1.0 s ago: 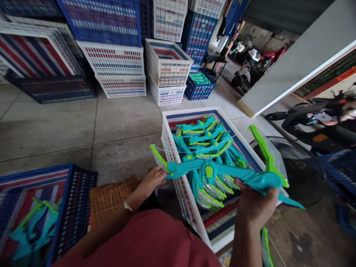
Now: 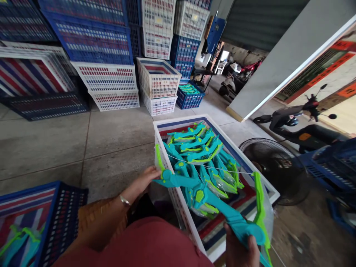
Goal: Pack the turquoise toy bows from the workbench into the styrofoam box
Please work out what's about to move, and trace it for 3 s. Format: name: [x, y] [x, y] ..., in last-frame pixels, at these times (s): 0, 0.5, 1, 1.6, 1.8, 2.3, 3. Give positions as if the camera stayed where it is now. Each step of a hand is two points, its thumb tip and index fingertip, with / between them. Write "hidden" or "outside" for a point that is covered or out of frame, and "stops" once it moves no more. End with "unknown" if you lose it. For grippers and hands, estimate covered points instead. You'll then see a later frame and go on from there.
turquoise and green toy bow: [200, 194] [195, 210] [190, 208] [183, 226] [182, 223] [173, 222] [173, 229]
left hand: [163, 171]/[163, 169] [157, 165]/[153, 161] [158, 163]/[153, 160] [156, 170]/[152, 165] [164, 187]/[162, 182] [165, 197]/[161, 194] [162, 230]/[178, 200]
right hand: [249, 232]/[245, 224] [247, 251]/[235, 245] [240, 237]/[246, 224] [151, 211]/[159, 201] [148, 218]/[151, 213] [207, 190]/[211, 187] [201, 215]/[202, 206]

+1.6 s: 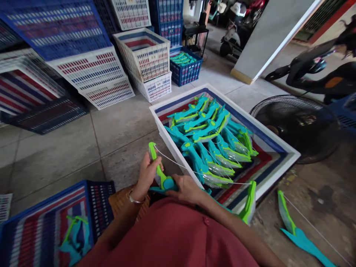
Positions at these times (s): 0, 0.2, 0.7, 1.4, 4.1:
turquoise and green toy bow: [200, 199] [199, 197] [191, 197] [192, 202] [225, 139]
turquoise and green toy bow: [325, 261] [325, 261] [325, 261] [325, 261] outside
left hand: [161, 156]/[157, 153] [173, 170]/[171, 166] [177, 179]/[173, 177] [180, 206]/[191, 179] unknown
right hand: [166, 193]/[172, 183] [166, 199]/[167, 194] [218, 165]/[222, 161] [216, 188]/[216, 179] [284, 212]/[287, 209]

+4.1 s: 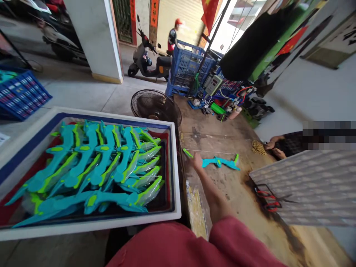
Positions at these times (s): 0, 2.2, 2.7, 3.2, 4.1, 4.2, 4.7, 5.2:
turquoise and green toy bow: [218, 162] outside [91, 227] [106, 248] outside outside outside outside
right hand: [193, 158]/[193, 154] [157, 175]/[152, 171] [155, 188]/[154, 174] [165, 198]/[159, 179] [148, 218]/[137, 213] [150, 224]/[136, 217] [147, 235]/[137, 228] [143, 250]/[138, 237]

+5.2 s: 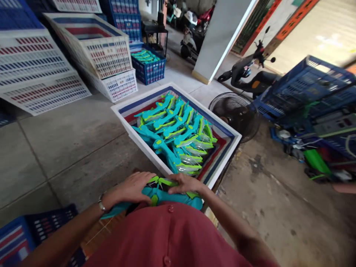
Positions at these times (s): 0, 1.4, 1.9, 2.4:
turquoise and green toy bow: [155, 198] [206, 147] [201, 147] [201, 145]
left hand: [149, 202]/[156, 178] [148, 168]/[148, 158] [153, 173]/[155, 165] [156, 174]/[159, 167]
right hand: [168, 194]/[166, 186] [211, 151]/[211, 154] [204, 148]/[203, 152] [203, 147]/[202, 149]

